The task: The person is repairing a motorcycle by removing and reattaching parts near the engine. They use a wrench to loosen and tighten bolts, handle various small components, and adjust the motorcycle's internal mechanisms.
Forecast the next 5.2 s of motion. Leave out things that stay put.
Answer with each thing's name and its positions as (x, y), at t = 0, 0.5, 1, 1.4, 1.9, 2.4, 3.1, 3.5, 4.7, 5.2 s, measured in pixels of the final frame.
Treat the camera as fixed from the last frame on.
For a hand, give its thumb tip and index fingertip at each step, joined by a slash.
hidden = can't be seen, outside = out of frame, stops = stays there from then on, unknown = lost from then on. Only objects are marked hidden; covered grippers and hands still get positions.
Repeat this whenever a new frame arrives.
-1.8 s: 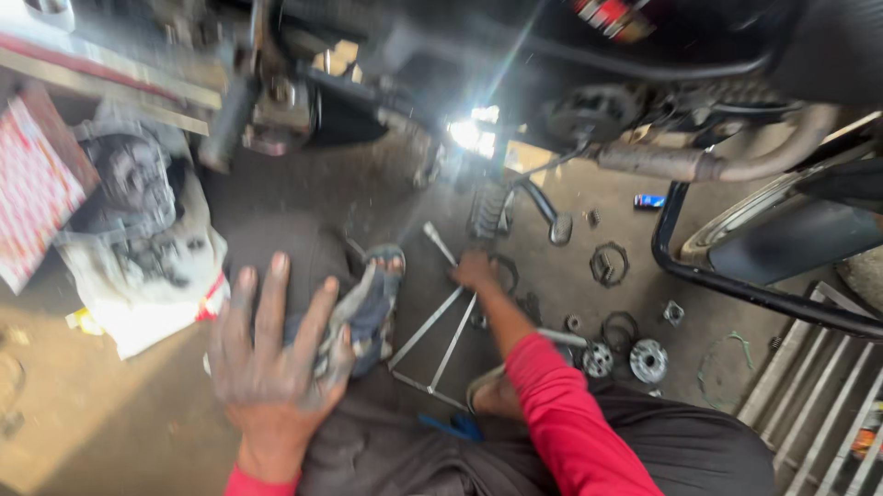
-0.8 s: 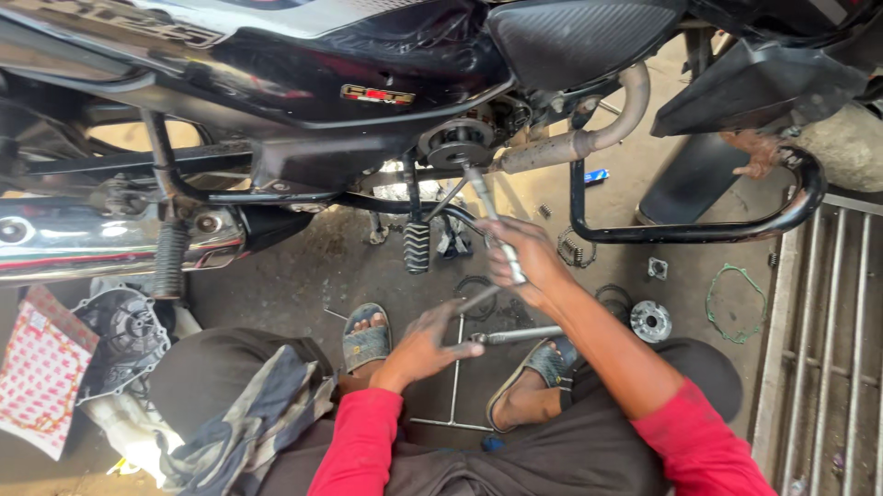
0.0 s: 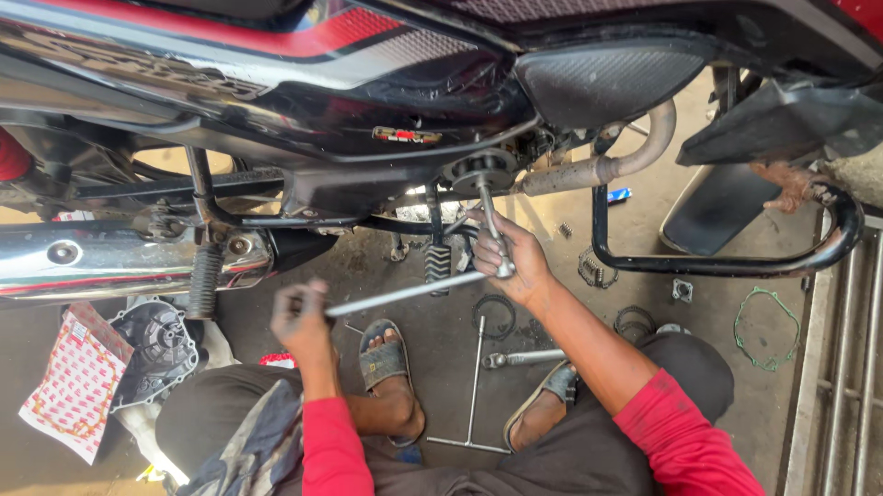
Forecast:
long chrome socket wrench with extension: (458, 280) (441, 271) (422, 273) (420, 270) (422, 265) (428, 281) (444, 275) (468, 279) (470, 255) (494, 253)
left hand: (318, 284)/(323, 292) (256, 276)/(290, 288) (248, 317)/(282, 316) (309, 282)/(314, 293) (308, 271)/(311, 282) (259, 292)/(286, 303) (199, 269)/(246, 289) (259, 288)/(302, 318) (286, 224)/(306, 266) (309, 204)/(322, 245)
right hand: (495, 213)/(470, 215) (477, 227)/(483, 200) (476, 238)/(490, 209) (477, 246)/(489, 215) (476, 232)/(488, 199) (475, 243)/(487, 217) (466, 226)/(464, 227) (475, 224)/(462, 210) (458, 238)/(459, 242) (461, 238)/(467, 248)

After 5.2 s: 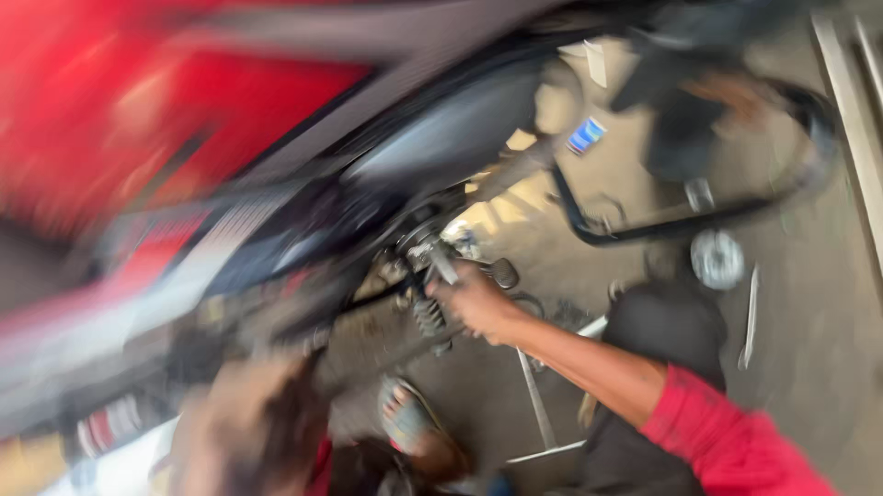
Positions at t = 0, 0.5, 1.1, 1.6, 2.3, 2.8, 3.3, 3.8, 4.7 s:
long chrome socket wrench with extension: (435, 339) (490, 393) (520, 381) (529, 367) stops
round clutch holder tool with bent handle: (422, 228) (422, 228) (422, 228) (446, 261) hidden hidden hidden hidden hidden
grey and white rag: hidden outside outside outside outside outside (629, 317) (623, 336) outside
dark clutch spring: hidden hidden hidden hidden hidden hidden outside outside (358, 471)
dark clutch spring: hidden hidden hidden hidden hidden hidden outside outside (362, 478)
left hand: (167, 464)/(238, 449) (208, 415)/(253, 392) (342, 382)/(346, 383) (360, 366)/(357, 368) outside (555, 493)/(541, 462) (641, 349)/(610, 282) (610, 368)/(572, 290) (379, 466)/(362, 453)
right hand: (431, 282)/(444, 286) (488, 323)/(492, 315) (487, 331)/(496, 321) (491, 230)/(473, 217) (488, 413)/(488, 396) (603, 488)/(534, 421) (635, 314)/(615, 291) (630, 334)/(610, 288) outside

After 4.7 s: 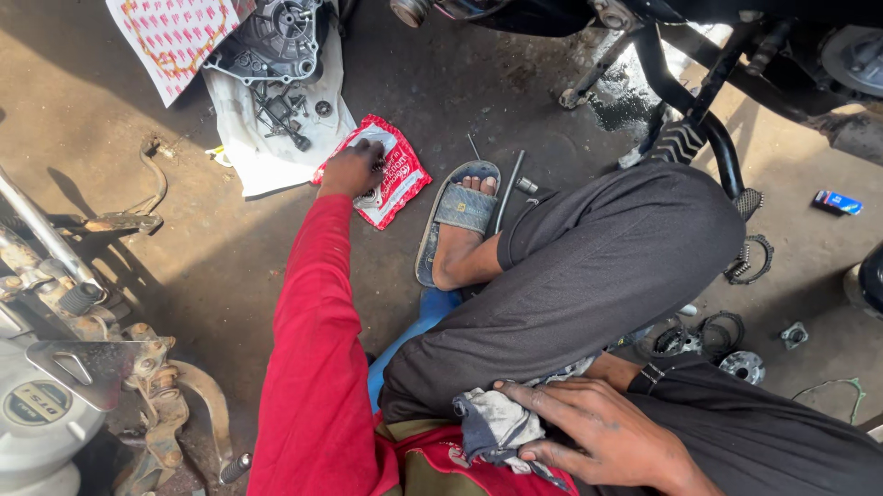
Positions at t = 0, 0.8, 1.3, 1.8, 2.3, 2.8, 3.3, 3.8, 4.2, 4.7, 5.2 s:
grey and white rag: (504, 424) (616, 393) stops
dark clutch spring: (370, 152) (740, 301) (819, 276) outside outside outside stops
dark clutch spring: (366, 160) hidden hidden (761, 190) (726, 166) (813, 97) outside (882, 92) outside stops
left hand: (386, 171)/(386, 145) (730, 286)/(750, 242) (796, 199)/(773, 216) (761, 184)/(732, 199) (723, 165)/(695, 165) (792, 87)/(783, 92) (775, 69)/(754, 81) (775, 86)/(763, 91) (720, 199)/(706, 198) (613, 194)/(623, 172) (643, 191)/(644, 172)
right hand: (523, 457)/(499, 380) (696, 322)/(725, 269) (764, 271)/(789, 253) (848, 111)/(880, 102) (837, 68)/(870, 79) (823, 100)/(847, 97) (856, 91)/(866, 96) (861, 71)/(871, 81) (809, 102)/(836, 117) (521, 438)/(519, 382) (506, 392)/(504, 383)

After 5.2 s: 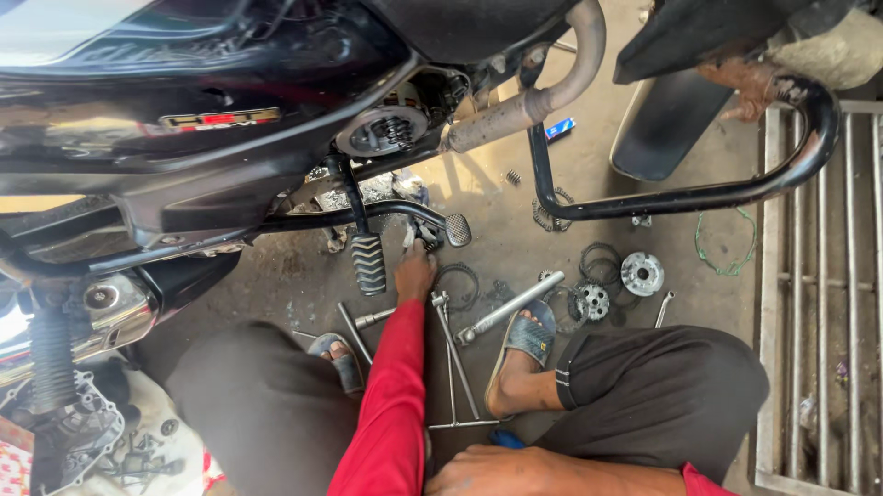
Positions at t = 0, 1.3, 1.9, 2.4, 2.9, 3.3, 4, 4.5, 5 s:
dark clutch spring: (499, 289) (494, 318) (508, 295) (466, 263) (477, 287) (399, 159) (390, 144) (381, 135) hidden
left hand: (435, 247)/(424, 235) (493, 337)/(493, 330) (530, 310)/(518, 286) (445, 269)/(467, 242) (446, 285)/(454, 272) (346, 217)/(333, 194) (351, 221)/(346, 202) (202, 341)/(196, 314) outside
right hand: outside outside outside (521, 360)/(511, 331) (474, 296)/(479, 265) (408, 173)/(408, 165) (392, 145)/(384, 144) (389, 133)/(378, 132) (406, 102)/(369, 111)

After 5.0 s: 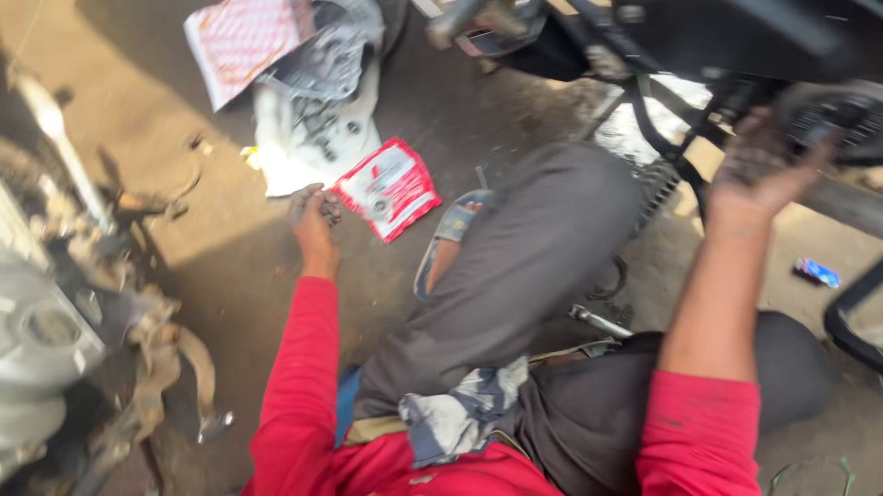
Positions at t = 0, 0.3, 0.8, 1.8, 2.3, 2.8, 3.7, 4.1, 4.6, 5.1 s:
dark clutch spring: hidden (378, 205) (373, 204) (395, 190) (791, 152) (777, 119) hidden hidden hidden hidden
silver clutch lifter plate: (379, 204) (379, 204) (379, 204) (379, 204) (379, 204) (379, 204) (379, 204) (379, 204) (379, 204) (393, 157)
bunch of silver bolts: hidden hidden hidden hidden hidden hidden (379, 182) (375, 182) (373, 200) (383, 176)
left hand: (320, 185)/(322, 177) (354, 202)/(345, 191) (393, 201)/(372, 190) (410, 185)/(401, 174) (739, 162)/(773, 136) (721, 134)/(755, 87) (416, 197)/(411, 170) (389, 189)/(385, 169) (369, 167)/(376, 182) (413, 166)/(383, 172)
right hand: (854, 120)/(789, 91) (835, 127)/(764, 116) (751, 160)/(721, 162) (709, 185)/(703, 178) (794, 170)/(800, 134) (794, 132)/(791, 116) (705, 156)/(696, 151) (651, 159)/(658, 149) (651, 163)/(661, 151) (658, 170)/(661, 159)

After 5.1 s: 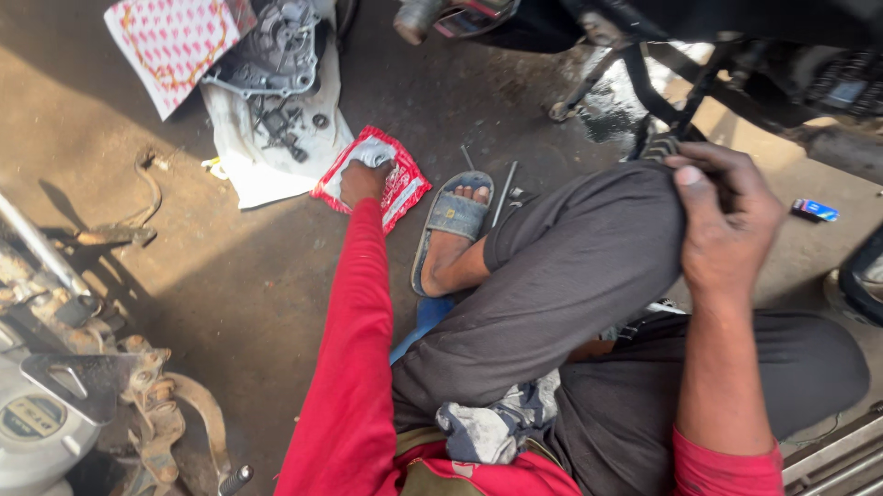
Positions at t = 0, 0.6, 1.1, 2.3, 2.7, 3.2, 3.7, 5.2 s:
silver clutch lifter plate: (373, 156) (446, 223) (596, 230) (793, 134) (776, 105) (790, 106) (794, 111) hidden
bunch of silver bolts: (364, 176) (487, 268) (657, 319) hidden hidden hidden hidden hidden
left hand: (395, 160)/(363, 170) (420, 205)/(467, 204) (584, 223)/(618, 223) (737, 129)/(747, 104) (723, 108)/(747, 80) (739, 106)/(754, 84) (752, 105)/(760, 87) (791, 92)/(787, 65)
right hand: (686, 167)/(688, 151) (604, 298)/(607, 267) (697, 336)/(719, 320) (799, 149)/(810, 130) (770, 174)/(785, 152) (782, 143)/(793, 129) (782, 140)/(784, 133) (746, 60)/(764, 35)

